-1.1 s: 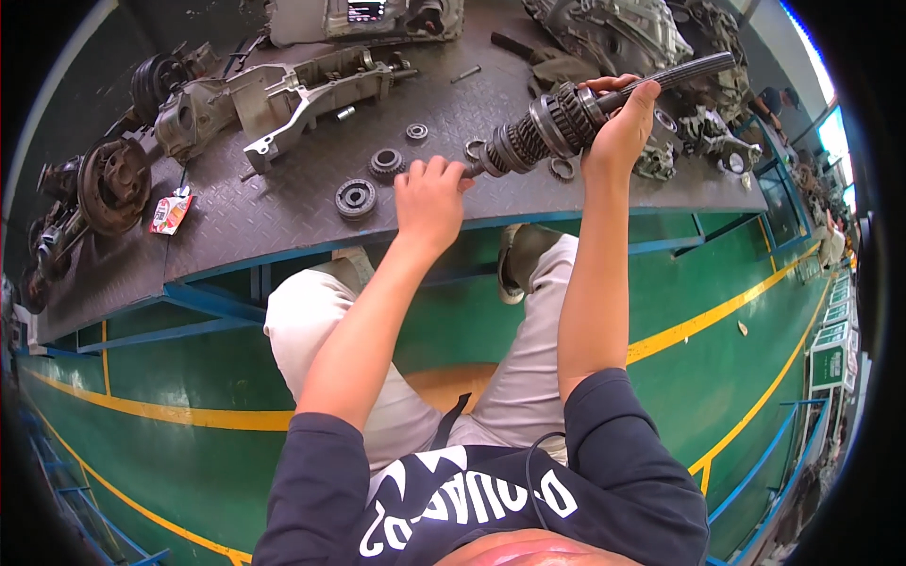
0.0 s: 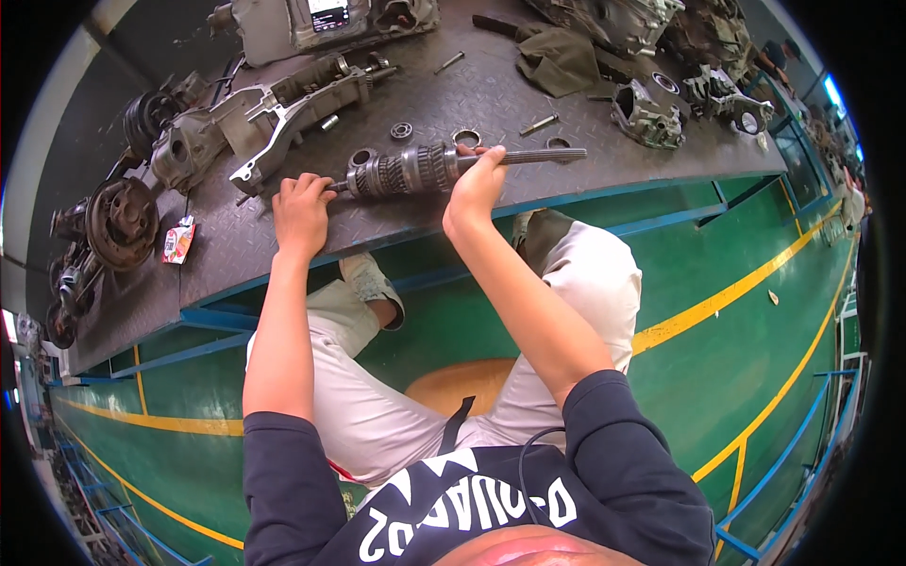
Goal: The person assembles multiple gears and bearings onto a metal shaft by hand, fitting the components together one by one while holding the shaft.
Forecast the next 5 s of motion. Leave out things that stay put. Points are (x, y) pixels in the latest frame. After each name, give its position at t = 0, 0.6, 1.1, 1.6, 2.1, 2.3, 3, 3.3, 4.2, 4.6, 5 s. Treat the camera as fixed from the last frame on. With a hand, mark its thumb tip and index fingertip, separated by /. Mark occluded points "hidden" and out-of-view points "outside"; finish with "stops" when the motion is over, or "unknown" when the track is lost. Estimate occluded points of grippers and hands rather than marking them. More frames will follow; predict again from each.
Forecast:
metal shaft with gears: (429, 168) (421, 155) (422, 151) (423, 146) (424, 143) (424, 145) (427, 143) (431, 142) (427, 141) stops
left hand: (331, 193)/(329, 183) (329, 184)/(332, 173) (373, 186)/(353, 155) (407, 173)/(389, 134) (406, 169)/(394, 128) (406, 169)/(398, 125) (421, 165)/(403, 123) (441, 170)/(434, 116) (436, 167)/(427, 118) (436, 164)/(425, 117) (431, 159)/(421, 112)
right hand: (504, 149)/(477, 148) (473, 130)/(468, 145) (467, 135)/(464, 139) (476, 144)/(471, 146) (439, 165)/(417, 117) (439, 162)/(419, 114) (443, 171)/(429, 122) (466, 161)/(445, 110) (446, 143)/(451, 125) (454, 152)/(445, 126) (445, 148)/(443, 129)

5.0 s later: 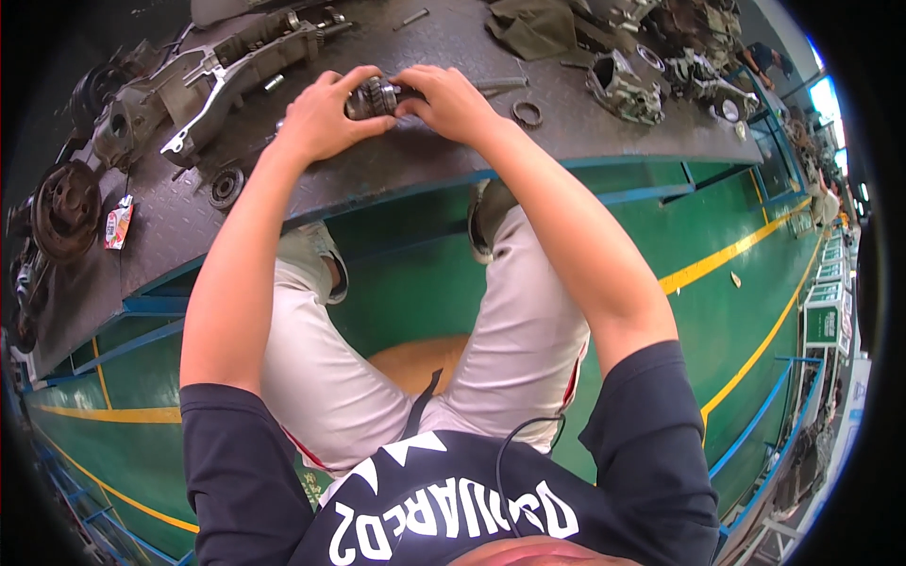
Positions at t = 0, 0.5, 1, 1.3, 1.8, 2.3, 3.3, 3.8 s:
metal shaft with gears: (379, 96) (371, 106) stops
left hand: (382, 121)/(374, 70) (333, 137)/(335, 71) (286, 141)/(275, 130) (299, 146)/(287, 121) (297, 148)/(280, 127) (289, 154)/(274, 135) (302, 152)/(287, 119) (321, 137)/(319, 94)
right hand: (398, 110)/(398, 89) (401, 110)/(397, 82) (411, 115)/(408, 91) (412, 108)/(406, 80) (411, 107)/(403, 79) (401, 112)/(394, 83) (408, 115)/(400, 81) (391, 127)/(375, 76)

